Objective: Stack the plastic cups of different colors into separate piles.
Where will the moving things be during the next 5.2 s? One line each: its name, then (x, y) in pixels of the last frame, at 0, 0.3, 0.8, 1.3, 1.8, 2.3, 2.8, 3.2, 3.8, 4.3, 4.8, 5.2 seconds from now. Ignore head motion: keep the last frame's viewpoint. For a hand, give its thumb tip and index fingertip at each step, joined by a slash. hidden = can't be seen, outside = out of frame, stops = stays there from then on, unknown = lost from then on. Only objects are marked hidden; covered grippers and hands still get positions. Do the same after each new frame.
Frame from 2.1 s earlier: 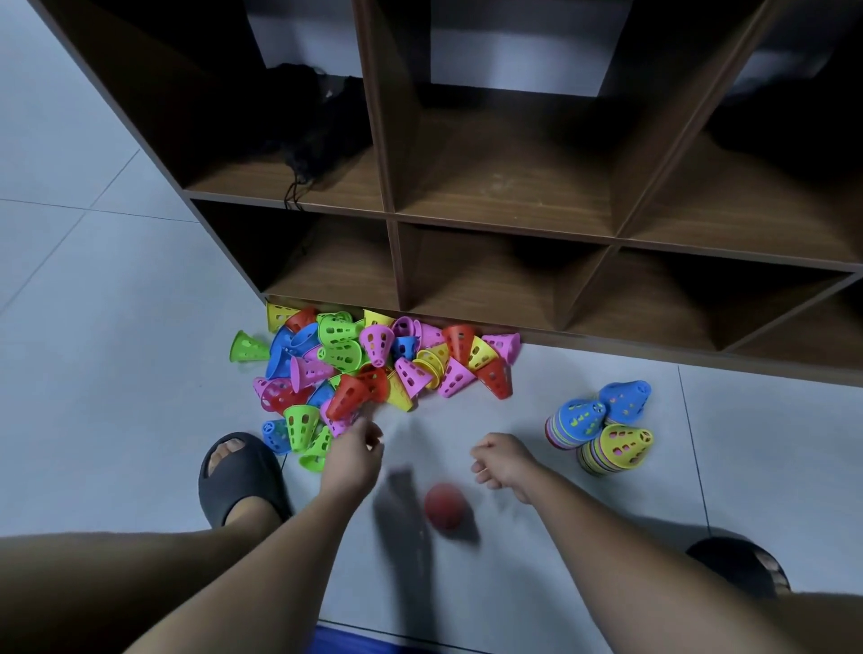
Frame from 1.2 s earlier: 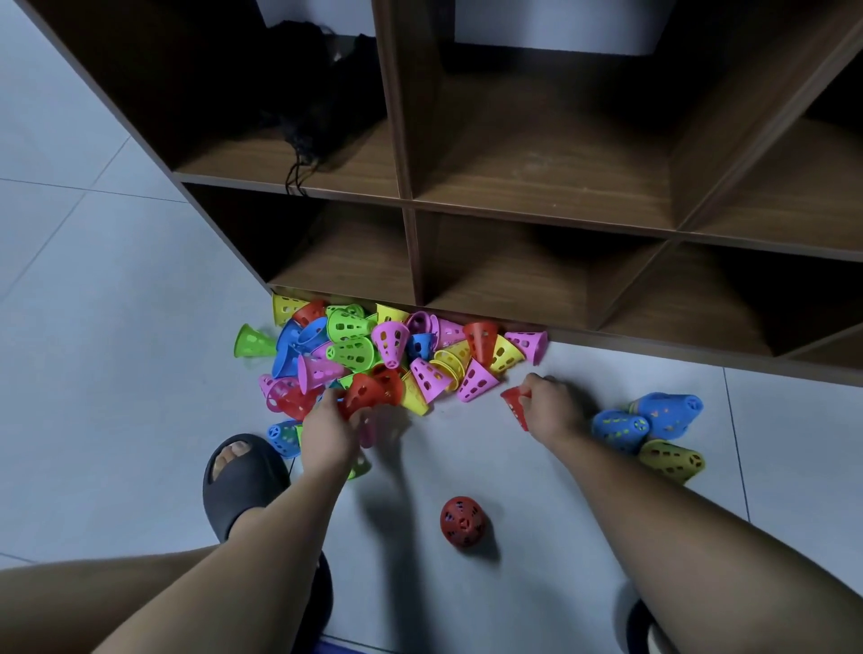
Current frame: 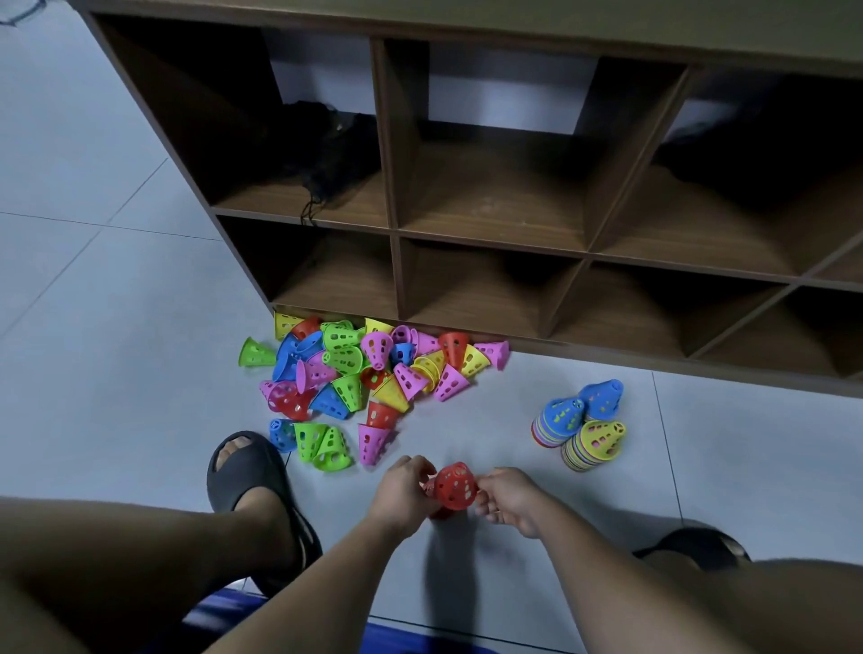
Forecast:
red plastic cup: (454, 485) (439, 497) (439, 497) (439, 497) (439, 497) (439, 497) hidden hidden hidden hidden hidden hidden
red plastic cup: (382, 414) (382, 414) (382, 414) (406, 426) (427, 441) (466, 425) (469, 478) (440, 493) (440, 493) (434, 494) (362, 426) (360, 423)
pink plastic cup: (372, 444) (372, 444) (369, 423) (399, 438) (413, 467) (428, 451) (438, 497) hidden hidden hidden hidden hidden
left hand: (439, 502)/(433, 479) (396, 476)/(395, 453) (381, 434)/(363, 407) (408, 453)/(396, 443) (410, 460)/(404, 462) (404, 439)/(408, 453) (415, 488)/(421, 498) (374, 430)/(376, 434) (291, 408)/(293, 399) (284, 430)/(305, 400) (277, 439)/(295, 411) (273, 437)/(292, 415)
right hand: (475, 485)/(476, 490) (477, 491)/(474, 495) (424, 433)/(419, 429) (417, 428)/(415, 428) (445, 441)/(447, 445) (489, 437)/(480, 429) (490, 488)/(475, 483) (478, 472)/(475, 477) (374, 475)/(373, 477) (443, 535)/(439, 520) (366, 460)/(370, 446) (328, 445)/(326, 455)

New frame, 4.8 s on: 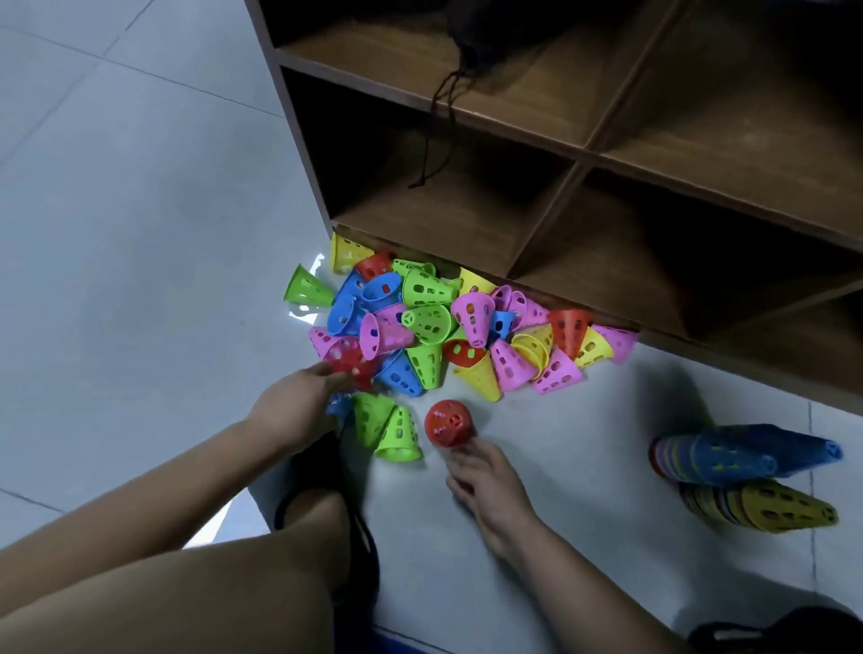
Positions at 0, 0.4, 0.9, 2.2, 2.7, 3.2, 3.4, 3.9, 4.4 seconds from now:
blue plastic cup: (340, 409) (341, 408) (340, 407) (441, 396) (441, 396) (441, 396) (441, 396) (441, 396) hidden
green plastic cup: (371, 417) (371, 417) (371, 417) (393, 410) (381, 425) (401, 393) (428, 374) (427, 365) hidden
pink plastic cup: (511, 365) (511, 365) (511, 365) (511, 365) (511, 367) (497, 374) (496, 366) (465, 384) (441, 402)
left hand: (336, 421)/(361, 386) (330, 418)/(356, 391) (336, 411)/(350, 387) (414, 419)/(421, 387) (381, 415)/(384, 406) (390, 371)/(389, 368) (401, 363)/(403, 366) (404, 363)/(409, 372) (403, 395)/(404, 393)
right hand: (451, 471)/(455, 450) (400, 438)/(396, 449) (407, 451)/(403, 453) (507, 400)/(504, 409) (514, 380)/(514, 388) (515, 394)/(507, 397) (511, 391)/(504, 388) (480, 401)/(466, 393) (478, 406)/(477, 404)

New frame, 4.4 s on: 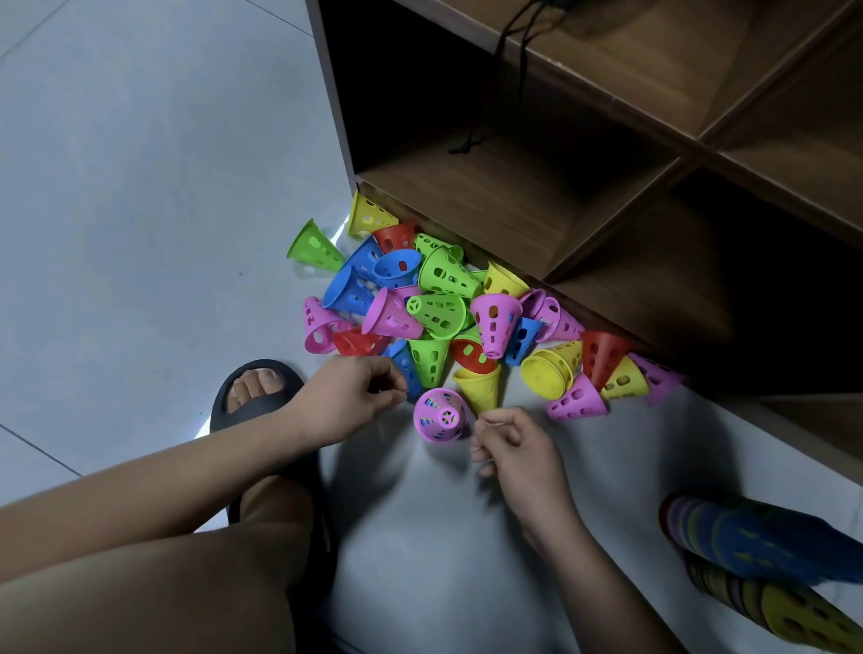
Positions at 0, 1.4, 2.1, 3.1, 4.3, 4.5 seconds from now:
yellow plastic cup: (477, 387) (486, 401) (429, 415) (429, 415) hidden hidden
pink plastic cup: (322, 325) (300, 325) (393, 355) (454, 410) (440, 422) (440, 422)
pink plastic cup: (390, 316) (390, 316) (390, 316) (393, 317) (438, 371) (447, 398)
pink plastic cup: (495, 324) (495, 324) (495, 324) (495, 324) (496, 335) (498, 357)
left hand: (397, 395)/(399, 393) (278, 323)/(264, 329) (369, 346)/(359, 347) (377, 321)/(361, 309) (400, 363)/(406, 372) (412, 385)/(416, 393)
right hand: (480, 426)/(480, 424) (521, 410)/(516, 410) (481, 414)/(478, 407) (449, 428)/(457, 387) (534, 337)/(531, 348) (531, 373)/(522, 371)

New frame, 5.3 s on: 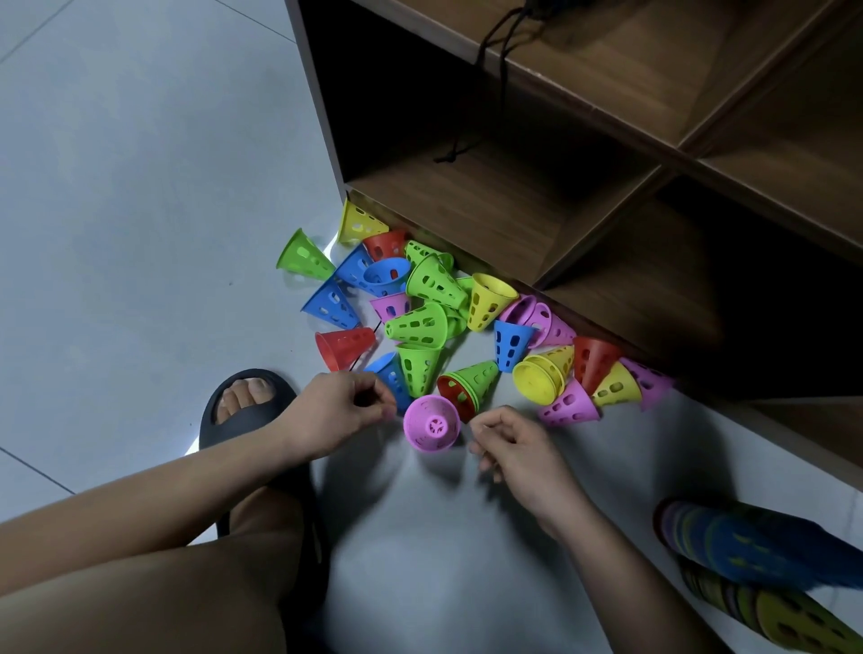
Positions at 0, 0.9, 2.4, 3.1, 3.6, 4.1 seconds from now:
red plastic cup: (344, 348) (336, 347) (417, 401) hidden hidden hidden
blue plastic cup: (512, 344) (507, 353) (430, 436) (431, 424) stops
blue plastic cup: (330, 303) (330, 303) (330, 303) (330, 303) (333, 303) (348, 321)
yellow plastic cup: (489, 299) (489, 299) (489, 299) (489, 299) (486, 301) (482, 341)
left hand: (390, 411)/(390, 411) (322, 346)/(317, 343) (399, 406)/(399, 395) (352, 326)/(347, 324) (318, 305)/(314, 296) (321, 319)/(322, 323)
right hand: (478, 430)/(472, 436) (522, 348)/(514, 342) (466, 422)/(466, 414) (484, 386)/(483, 370) (502, 318)/(494, 304) (515, 328)/(511, 318)

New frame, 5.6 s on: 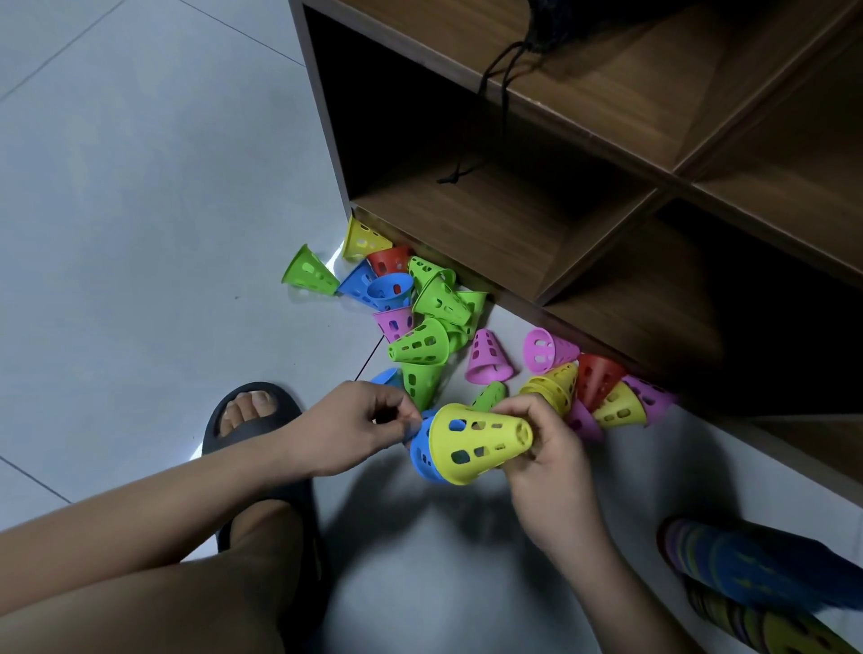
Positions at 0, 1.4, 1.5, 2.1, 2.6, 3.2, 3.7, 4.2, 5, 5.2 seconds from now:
yellow plastic cup: (476, 442) (436, 444) (436, 444) (436, 444) (436, 444) hidden hidden hidden hidden hidden
blue plastic cup: (388, 379) (384, 400) (387, 393) (443, 405) (446, 399) (420, 439) hidden hidden hidden hidden
green plastic cup: (491, 396) (495, 442) (500, 442) (519, 427) (525, 399) (455, 443) (437, 440) stops
green plastic cup: (309, 271) (309, 271) (309, 271) (309, 271) (309, 271) (309, 271) (309, 271) (309, 271) (346, 320) (392, 347)
pink plastic cup: (487, 357) (487, 357) (487, 357) (487, 357) (487, 357) (487, 357) (487, 357) (484, 355) (492, 379) (499, 384)
left hand: (413, 423)/(414, 434) (371, 387)/(365, 388) (369, 379)/(366, 384) (407, 384)/(411, 395) (406, 380)/(414, 391) (411, 416)/(410, 426) (362, 356)/(363, 359) (304, 294)/(300, 272) (312, 316)/(320, 307) (354, 337)/(364, 323)
right hand: (499, 452)/(491, 425) (510, 429)/(520, 429) (517, 432)/(526, 429) (535, 424)/(542, 424) (558, 400)/(557, 393) (489, 437)/(485, 429) (477, 432)/(472, 426) (496, 385)/(490, 359) (518, 397)/(526, 388) (528, 403)/(526, 389)

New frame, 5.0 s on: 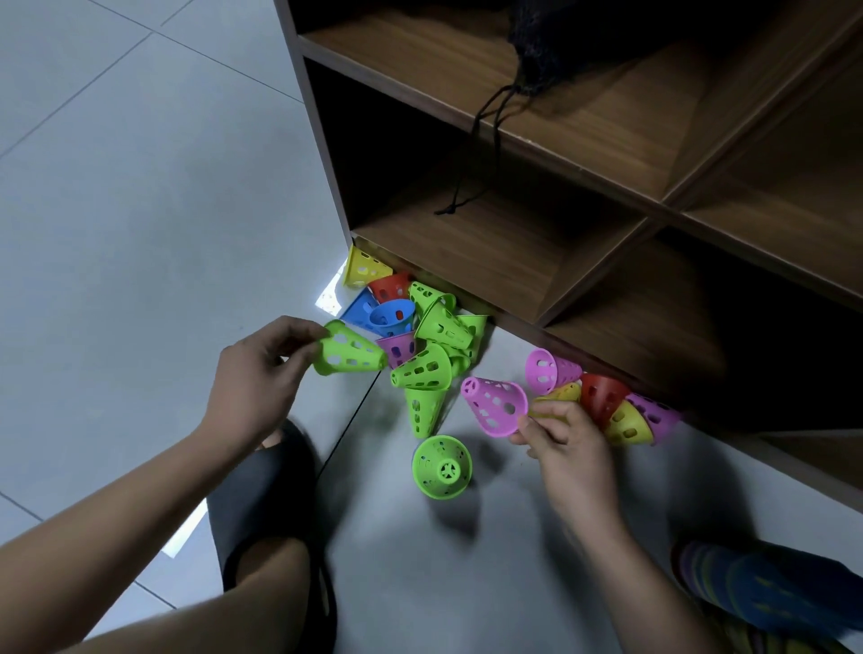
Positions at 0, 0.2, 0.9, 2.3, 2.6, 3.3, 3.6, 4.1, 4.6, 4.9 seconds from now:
green plastic cup: (348, 351) (395, 377) (432, 461) hidden hidden hidden hidden hidden hidden hidden
pink plastic cup: (495, 405) (501, 410) (468, 474) (443, 472) (443, 472) (443, 472) hidden hidden hidden hidden
green plastic cup: (423, 369) (423, 369) (423, 369) (420, 365) (417, 365) (451, 436) (452, 476) hidden hidden hidden
pink plastic cup: (550, 371) (550, 371) (550, 371) (549, 365) (544, 361) (545, 411) (489, 448) (441, 467) stops
blue plastic cup: (392, 317) (392, 317) (392, 317) (392, 317) (392, 317) (392, 317) (392, 317) (392, 317) (392, 317) (370, 322)
left hand: (315, 346)/(322, 338) (356, 367)/(366, 352) (417, 437)/(431, 430) (410, 367)/(393, 356) (402, 375)/(395, 358) (423, 437)/(435, 404) (436, 470)/(450, 437) (399, 406)/(408, 386) (386, 374)/(392, 343) (380, 362)/(370, 349)
right hand: (522, 420)/(529, 411) (532, 427)/(529, 413) (500, 463)/(493, 454) (586, 394)/(566, 378) (566, 391)/(562, 388) (589, 418)/(582, 427) (532, 454)/(529, 457) (491, 467)/(486, 469) (546, 432)/(561, 410) (549, 435)/(552, 416)

